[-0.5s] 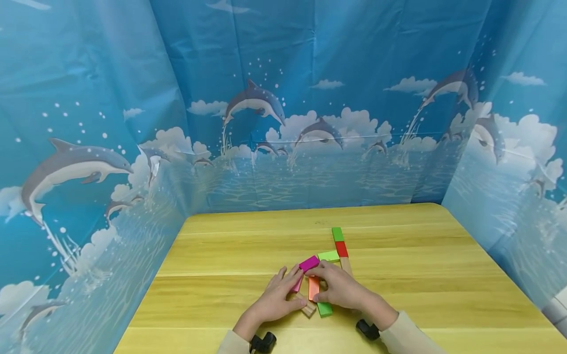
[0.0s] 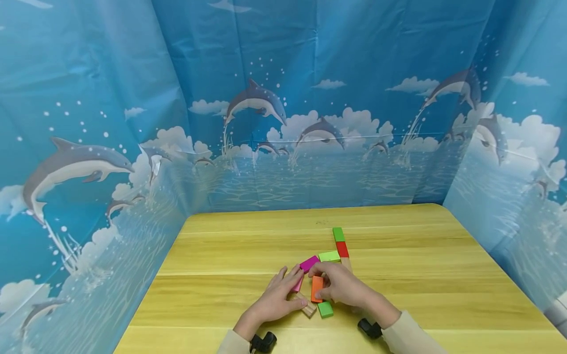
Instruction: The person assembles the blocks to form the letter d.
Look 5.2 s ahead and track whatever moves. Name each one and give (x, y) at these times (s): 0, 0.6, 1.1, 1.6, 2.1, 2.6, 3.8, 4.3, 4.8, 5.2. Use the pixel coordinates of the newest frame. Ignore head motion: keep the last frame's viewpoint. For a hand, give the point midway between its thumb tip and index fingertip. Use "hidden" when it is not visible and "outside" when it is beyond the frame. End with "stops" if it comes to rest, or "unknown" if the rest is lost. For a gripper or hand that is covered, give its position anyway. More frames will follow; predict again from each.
orange rectangular block: (317, 289) (319, 285) (321, 287) (324, 296) (327, 306) (329, 313) stops
small green block: (325, 309) (325, 309) (325, 309) (325, 309) (329, 320) (330, 327) stops
small yellow block: hidden (336, 295) (336, 295) (342, 304) (346, 316) (351, 322) stops
right hand: (324, 287) (330, 280) (336, 284) (337, 294) (340, 303) (337, 313) (334, 315) (333, 315) (331, 313) (330, 307)

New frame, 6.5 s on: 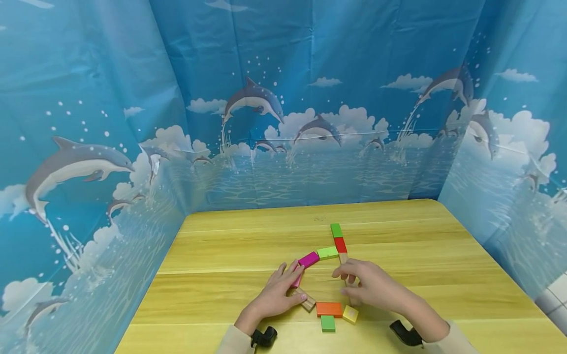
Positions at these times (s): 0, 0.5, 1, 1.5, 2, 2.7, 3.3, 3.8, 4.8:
right hand: (348, 285) (355, 293) (355, 309) (355, 315) (352, 312) (350, 305) (348, 307) (347, 306) (349, 313)

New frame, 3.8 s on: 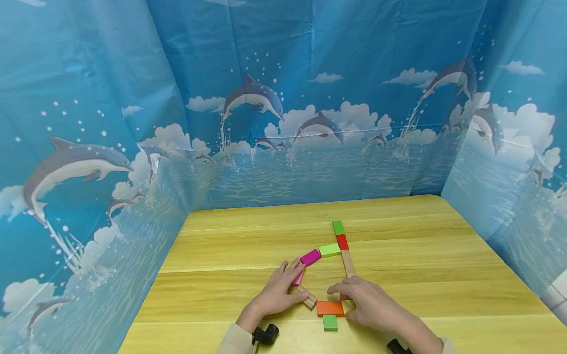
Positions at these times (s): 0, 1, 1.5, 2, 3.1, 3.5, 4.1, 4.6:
right hand: (350, 304) (351, 311) (349, 308) (347, 312) (342, 325) (344, 328) (344, 330) (343, 321)

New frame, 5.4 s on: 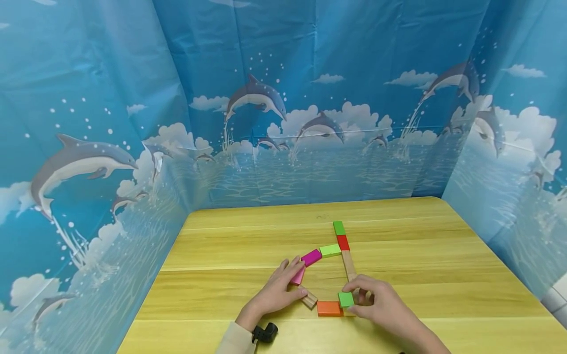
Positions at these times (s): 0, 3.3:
small green block: (346, 299) (360, 310)
right hand: (357, 301) (373, 303)

